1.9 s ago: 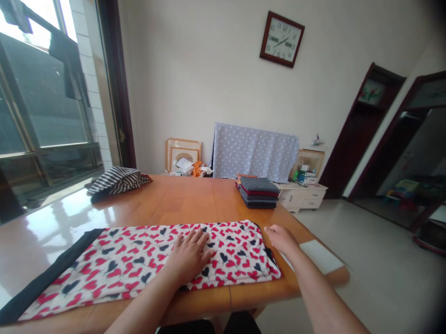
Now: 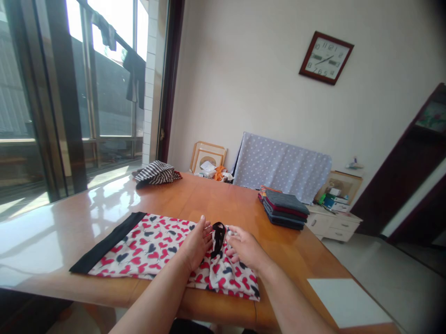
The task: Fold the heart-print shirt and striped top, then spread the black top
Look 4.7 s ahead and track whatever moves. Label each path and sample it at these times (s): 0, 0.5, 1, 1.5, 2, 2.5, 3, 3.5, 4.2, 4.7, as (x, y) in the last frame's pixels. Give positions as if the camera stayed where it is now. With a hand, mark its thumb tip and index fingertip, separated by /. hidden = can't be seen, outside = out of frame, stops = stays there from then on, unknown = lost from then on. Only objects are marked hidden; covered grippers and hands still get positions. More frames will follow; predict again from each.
heart-print shirt with black trim: (173, 252) (172, 251) (174, 252) (174, 250) (205, 255) (213, 256) (195, 256) (195, 258) (197, 255) (201, 255)
left hand: (204, 217)/(212, 222) (204, 218)/(212, 222) (203, 217)/(207, 218) (208, 220)/(210, 221) (202, 217)/(203, 219) (194, 222)/(194, 224) (187, 226)/(189, 228) unknown
right hand: (226, 239)/(225, 229) (222, 248)/(218, 235) (240, 235)/(235, 234) (244, 251)/(249, 257) (271, 249)/(271, 254) (263, 235)/(265, 238) (217, 236)/(219, 240) (234, 233)/(233, 241) (234, 235)/(239, 228) (239, 240)/(239, 235)

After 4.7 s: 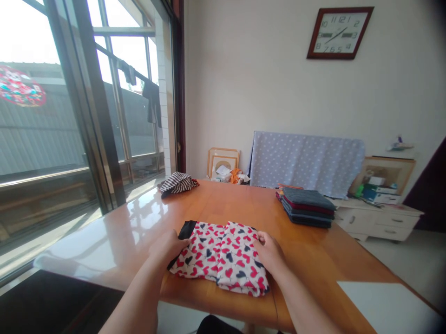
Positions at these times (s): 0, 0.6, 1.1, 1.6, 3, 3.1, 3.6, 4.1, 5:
heart-print shirt with black trim: (220, 255) (239, 254) (251, 256) (249, 258) (252, 249) (254, 241) (256, 241) (249, 250) (245, 251)
left hand: (191, 240)/(179, 241) (237, 225)/(234, 223) (253, 224)/(247, 230) (237, 233)/(236, 233) (255, 272)/(260, 268) (255, 258)/(257, 258) (248, 218)/(248, 219) (227, 225)/(224, 229) (221, 254)/(218, 249)
right hand: (256, 240)/(255, 236) (267, 230)/(261, 234) (268, 230)/(263, 234) unknown

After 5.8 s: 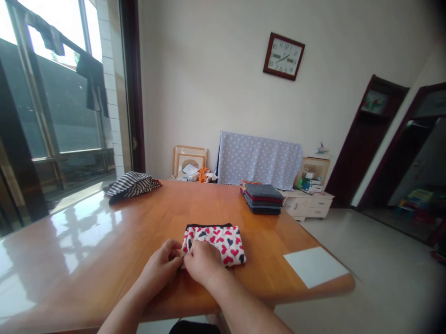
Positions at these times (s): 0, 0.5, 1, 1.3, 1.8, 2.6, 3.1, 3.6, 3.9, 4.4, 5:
left hand: (184, 259)/(183, 253) (187, 255)/(185, 250) (194, 259)/(187, 267) (190, 252)/(186, 266) (187, 240)/(188, 238) (197, 225)/(195, 230) (210, 227)/(212, 224) (211, 235)/(208, 225) (189, 217)/(190, 220) (185, 216)/(185, 226) (197, 230)/(193, 223)
right hand: (190, 254)/(191, 255) (197, 247)/(196, 255) (193, 249)/(193, 255) (196, 246)/(192, 250) (244, 223)/(242, 225) (231, 224)/(232, 227) (237, 219)/(232, 219) (228, 235)/(223, 226) (238, 222)/(234, 220) (246, 220)/(241, 224) (227, 232)/(231, 219)

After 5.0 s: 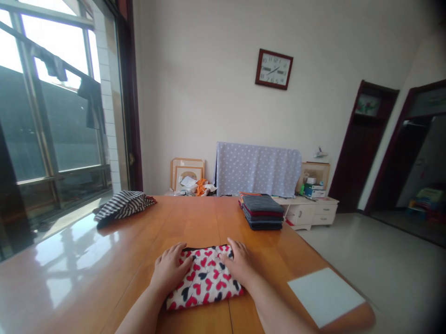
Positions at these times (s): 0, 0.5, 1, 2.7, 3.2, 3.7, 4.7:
heart-print shirt with black trim: (206, 276) (191, 272) (173, 281) (189, 290) (183, 291) (175, 292) (186, 291)
left hand: (190, 256)/(186, 246) (171, 258)/(166, 264) (159, 275)/(148, 286) (151, 275)/(146, 274) (115, 281)/(106, 283) (111, 281)/(97, 291) (131, 288)/(135, 274)
right hand: (224, 256)/(228, 239) (231, 253)/(233, 242) (216, 268)/(213, 263) (218, 269)/(215, 270) (250, 270)/(247, 270) (220, 275)/(218, 274) (260, 277)/(258, 263)

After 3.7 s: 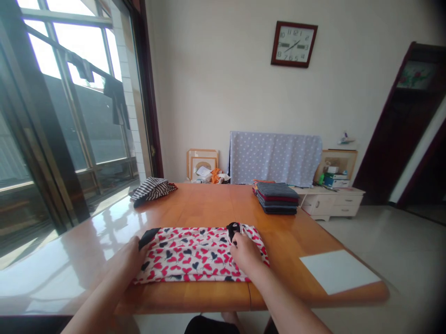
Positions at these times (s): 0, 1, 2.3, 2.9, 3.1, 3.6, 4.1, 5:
heart-print shirt with black trim: (199, 254) (208, 255) (207, 260) (211, 264) (212, 264) (220, 264) (214, 255) (212, 248)
left hand: (151, 243)/(141, 249) (165, 250)/(166, 241) (162, 256)/(158, 257) (162, 282)/(160, 264) (164, 285)/(161, 261) (142, 265)/(144, 262) (145, 216)/(145, 217) (159, 209)/(163, 205)
right hand: (236, 245)/(234, 245) (272, 250)/(270, 239) (309, 278)/(299, 268) (294, 263)/(289, 265) (290, 246)/(288, 243) (286, 231)/(287, 232) (274, 215)/(279, 210) (264, 211)/(269, 208)

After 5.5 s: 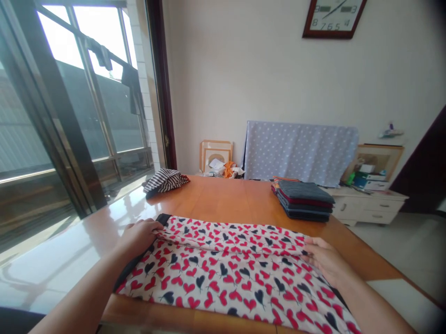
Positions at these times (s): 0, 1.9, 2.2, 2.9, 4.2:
heart-print shirt with black trim: (226, 269) (222, 262) (221, 266) (222, 277) (226, 277)
left hand: (154, 234)/(163, 230) (157, 240)/(155, 228) (151, 242)/(150, 234) (138, 252)/(138, 253) (146, 245)/(145, 251)

